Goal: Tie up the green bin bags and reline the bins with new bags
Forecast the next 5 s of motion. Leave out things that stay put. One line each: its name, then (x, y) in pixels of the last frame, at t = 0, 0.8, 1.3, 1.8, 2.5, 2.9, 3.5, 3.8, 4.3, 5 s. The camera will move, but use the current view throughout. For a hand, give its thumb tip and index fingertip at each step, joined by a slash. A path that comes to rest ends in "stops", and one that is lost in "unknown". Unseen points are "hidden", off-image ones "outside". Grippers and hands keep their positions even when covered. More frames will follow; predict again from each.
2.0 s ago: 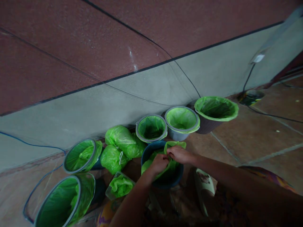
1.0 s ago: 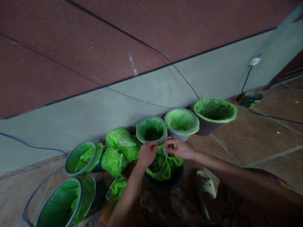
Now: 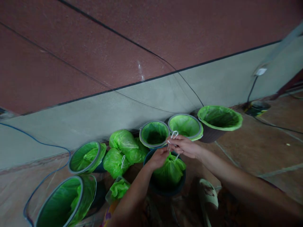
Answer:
filled green drawstring bin bag: (169, 171) (177, 174) (169, 170) (170, 170) (171, 168) (173, 167) (168, 167) (168, 167) (173, 171) (169, 171)
left hand: (170, 151)/(174, 153) (176, 159)/(180, 162) (169, 150)/(170, 155) (167, 153)/(172, 154) (166, 144)/(168, 142) (169, 145)/(172, 145) (160, 148)/(161, 152) (163, 143)/(162, 150) (176, 152)/(176, 155) (169, 150)/(166, 150)
right hand: (168, 141)/(170, 144) (173, 133)/(170, 127) (171, 148)/(173, 153) (174, 151)/(171, 151) (170, 142)/(167, 143) (169, 145)/(169, 147) (177, 143)/(178, 145) (174, 141)/(175, 144) (171, 139)/(169, 144) (171, 156)/(174, 159)

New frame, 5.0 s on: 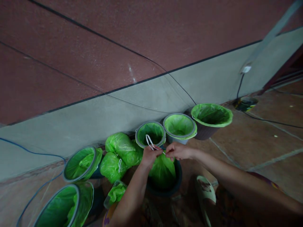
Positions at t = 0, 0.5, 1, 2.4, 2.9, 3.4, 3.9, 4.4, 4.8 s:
filled green drawstring bin bag: (162, 172) (165, 171) (164, 171) (161, 176) (158, 175) (112, 139) (109, 158) stops
left hand: (163, 151)/(161, 151) (163, 147)/(164, 140) (163, 149)/(163, 149) unknown
right hand: (166, 157)/(169, 159) (164, 147)/(166, 151) (165, 150)/(166, 153) (164, 176)/(152, 148) (144, 166)/(145, 167) (112, 143)/(115, 144) unknown

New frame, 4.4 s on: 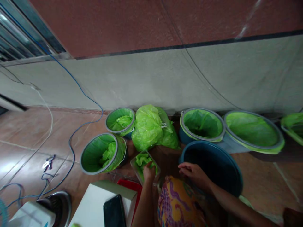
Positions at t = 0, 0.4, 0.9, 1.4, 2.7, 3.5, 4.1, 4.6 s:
new green bin liner: (143, 163) (143, 160) (160, 155) (264, 174) hidden hidden outside outside
left hand: (154, 167)/(153, 163) (147, 162)/(147, 162) (147, 167)/(138, 147) unknown
right hand: (181, 169)/(178, 170) (183, 169)/(179, 169) (206, 163)/(196, 150) outside unknown

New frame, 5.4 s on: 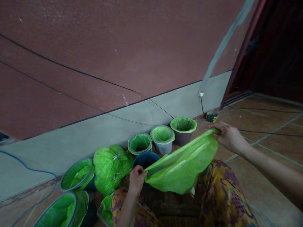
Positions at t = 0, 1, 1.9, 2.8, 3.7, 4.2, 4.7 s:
new green bin liner: (182, 167) (179, 165) (168, 149) (139, 222) outside (134, 193) (133, 177)
left hand: (146, 173)/(143, 175) (137, 169)/(136, 167) (122, 167)/(121, 162) (112, 221)/(113, 216) outside/(96, 225) (88, 204)/(85, 186) (77, 207)/(74, 204)
right hand: (212, 134)/(206, 130) (213, 134)/(210, 135) (204, 179)/(203, 186) outside (161, 180)/(159, 183) (166, 155)/(159, 145) (171, 146)/(168, 147)

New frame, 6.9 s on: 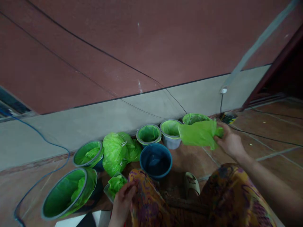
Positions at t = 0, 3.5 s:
new green bin liner: (200, 134) (155, 165)
left hand: (137, 186)/(136, 183) (154, 160)/(154, 156)
right hand: (217, 134)/(220, 123) (153, 159)/(154, 160)

